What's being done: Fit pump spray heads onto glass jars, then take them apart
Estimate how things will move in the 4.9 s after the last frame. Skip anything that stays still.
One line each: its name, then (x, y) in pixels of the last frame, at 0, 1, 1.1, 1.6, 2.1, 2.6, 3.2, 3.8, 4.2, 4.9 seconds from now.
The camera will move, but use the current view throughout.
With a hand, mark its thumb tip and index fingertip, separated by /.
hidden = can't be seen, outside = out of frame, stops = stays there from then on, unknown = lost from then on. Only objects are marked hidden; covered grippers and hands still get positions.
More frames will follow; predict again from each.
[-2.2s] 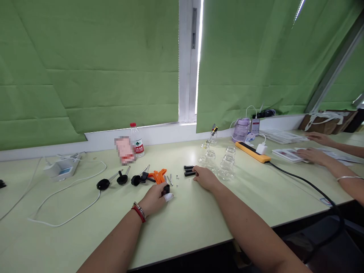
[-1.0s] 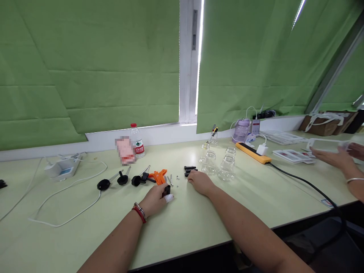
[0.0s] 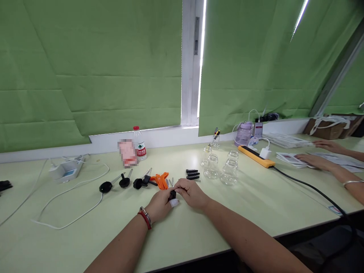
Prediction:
left hand: (177, 201)/(177, 198) (178, 200)/(173, 201) (178, 200)/(172, 201) (177, 200)/(172, 201) (178, 201)/(172, 201) (177, 200)/(173, 200) (178, 201)/(174, 201) (177, 201)/(174, 200) (177, 199)/(176, 197) (172, 194)/(171, 194)
right hand: (178, 189)/(174, 192) (196, 180)/(192, 182) (196, 181)/(192, 183) (198, 182)/(193, 183) (190, 184)/(184, 182) (180, 186)/(175, 183) (178, 187)/(174, 183) (177, 187)/(174, 183) (177, 194)/(172, 194) (182, 187)/(177, 181)

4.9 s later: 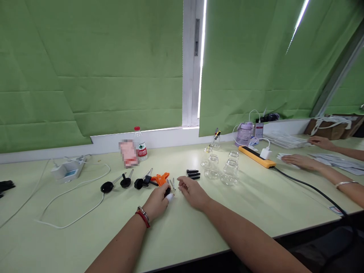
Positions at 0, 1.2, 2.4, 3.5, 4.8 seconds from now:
black plastic lever handle: (167, 192) (148, 205) (148, 200) stops
black plastic lever handle: (195, 178) (188, 186) (172, 197) stops
left hand: (172, 194)/(171, 194) (150, 197)/(151, 197) (178, 197)/(177, 199) (177, 197)/(176, 200) (178, 201)/(176, 202)
right hand: (182, 187)/(177, 181) (191, 186)/(187, 186) (195, 178)/(191, 177) (188, 185)/(182, 184) (192, 185)/(190, 183)

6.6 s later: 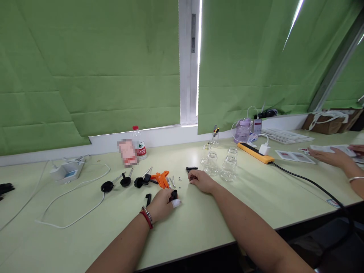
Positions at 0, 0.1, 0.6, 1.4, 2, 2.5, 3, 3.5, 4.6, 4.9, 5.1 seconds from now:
small metal spring: hidden hidden hidden hidden hidden hidden (191, 180) (192, 181) (176, 189) stops
right hand: (192, 182)/(190, 181) (192, 182)/(190, 181) (192, 182)/(189, 180) (192, 180)/(189, 179) (193, 178)/(189, 176) (194, 181)/(193, 180) (191, 182)/(190, 183) (192, 182)/(190, 185) (178, 189)/(176, 192) stops

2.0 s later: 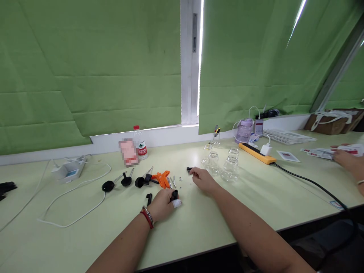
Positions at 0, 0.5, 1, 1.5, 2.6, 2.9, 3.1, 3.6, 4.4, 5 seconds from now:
small silver screw: hidden hidden hidden hidden hidden hidden hidden hidden (190, 183) (182, 182)
small metal spring: hidden hidden (192, 181) (193, 181) (177, 189) (177, 189) (177, 189) hidden hidden hidden
right hand: (194, 179)/(190, 176) (195, 182)/(194, 181) (192, 182)/(191, 183) (192, 183)/(191, 185) (179, 190)/(177, 192) (179, 189)/(176, 192) (179, 189)/(177, 192) (197, 179)/(195, 175) (193, 185)/(190, 183) (185, 177)/(181, 178)

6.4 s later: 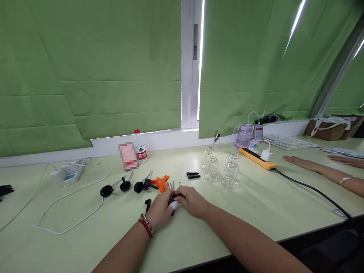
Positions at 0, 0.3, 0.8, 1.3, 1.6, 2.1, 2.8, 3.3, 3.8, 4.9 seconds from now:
black plastic lever handle: (173, 204) (172, 212) (164, 212) (157, 209) (157, 209) (159, 203) stops
black plastic lever handle: (194, 177) (194, 177) (194, 177) (192, 178) (191, 179) (190, 183) (176, 199) (175, 206) stops
left hand: (177, 202)/(179, 196) (174, 200)/(174, 204) (164, 201)/(164, 203) (157, 198)/(159, 202) (155, 199)/(157, 202) (155, 192)/(157, 194) (176, 200)/(178, 200) (178, 211)/(178, 210) (179, 213)/(180, 212) (182, 215)/(180, 216)
right hand: (178, 197)/(176, 199) (178, 199)/(175, 200) (199, 179)/(193, 175) (198, 180)/(192, 179) (197, 182)/(191, 181) (194, 184)/(192, 182) (189, 186)/(185, 183) (198, 181)/(192, 178) (196, 181)/(188, 177) (190, 190)/(186, 192)

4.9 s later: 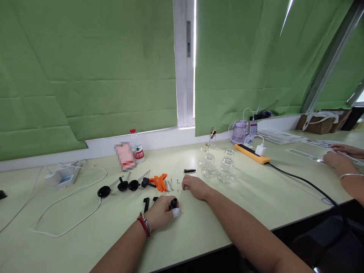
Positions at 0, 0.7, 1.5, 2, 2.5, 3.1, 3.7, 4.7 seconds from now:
small metal spring: hidden (186, 190) (187, 190) (188, 181) (189, 185) (189, 186) (187, 192) (188, 192)
right hand: (187, 187)/(184, 190) (190, 189)/(182, 191) (189, 193)/(186, 195) (189, 182)/(188, 184) (190, 182)/(189, 183) (191, 183)/(189, 183) (188, 190)/(187, 189) (188, 190)/(187, 189)

